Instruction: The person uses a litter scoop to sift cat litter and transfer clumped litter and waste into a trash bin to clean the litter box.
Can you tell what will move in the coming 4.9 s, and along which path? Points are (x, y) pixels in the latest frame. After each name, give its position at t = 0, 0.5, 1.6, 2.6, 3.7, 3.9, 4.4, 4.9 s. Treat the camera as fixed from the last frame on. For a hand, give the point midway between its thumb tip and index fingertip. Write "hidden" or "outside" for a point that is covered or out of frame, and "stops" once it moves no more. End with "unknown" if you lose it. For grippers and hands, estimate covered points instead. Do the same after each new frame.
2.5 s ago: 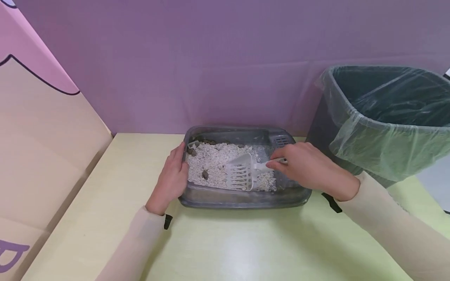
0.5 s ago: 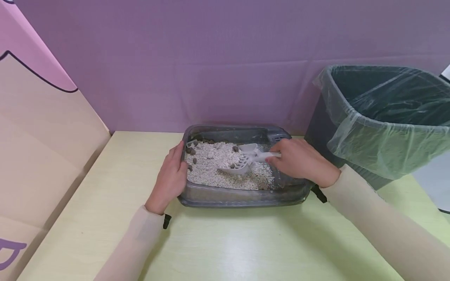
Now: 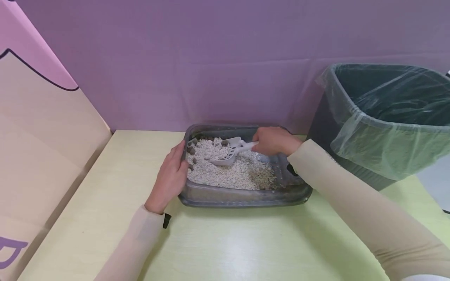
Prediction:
white slotted litter scoop: (232, 151) (215, 152) (240, 144) (240, 147) (243, 147) (241, 149) (242, 148) (245, 141)
right hand: (260, 148) (246, 151) (274, 161) (274, 164) (275, 162) (274, 164) (275, 161) (280, 157)

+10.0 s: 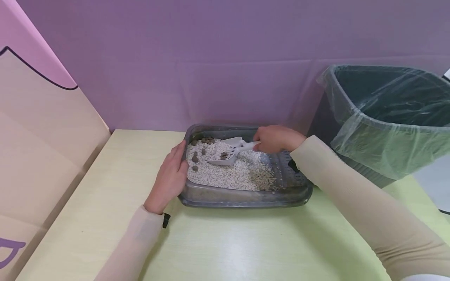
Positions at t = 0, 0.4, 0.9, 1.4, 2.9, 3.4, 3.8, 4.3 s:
white slotted litter scoop: (232, 151) (219, 152) (215, 150) (235, 149) (246, 137) (236, 164) (239, 150) (240, 153)
right hand: (261, 148) (248, 147) (251, 151) (275, 162) (282, 159) (276, 167) (277, 166) (278, 164)

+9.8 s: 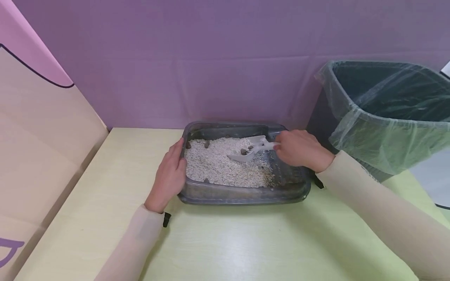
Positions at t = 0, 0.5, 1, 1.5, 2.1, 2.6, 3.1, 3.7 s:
white slotted litter scoop: (250, 150) (228, 147) (212, 154) (211, 156) (212, 149) (227, 143) (233, 140) (244, 136)
right hand: (284, 151) (258, 144) (244, 150) (244, 156) (245, 152) (265, 149) (273, 157) (282, 149)

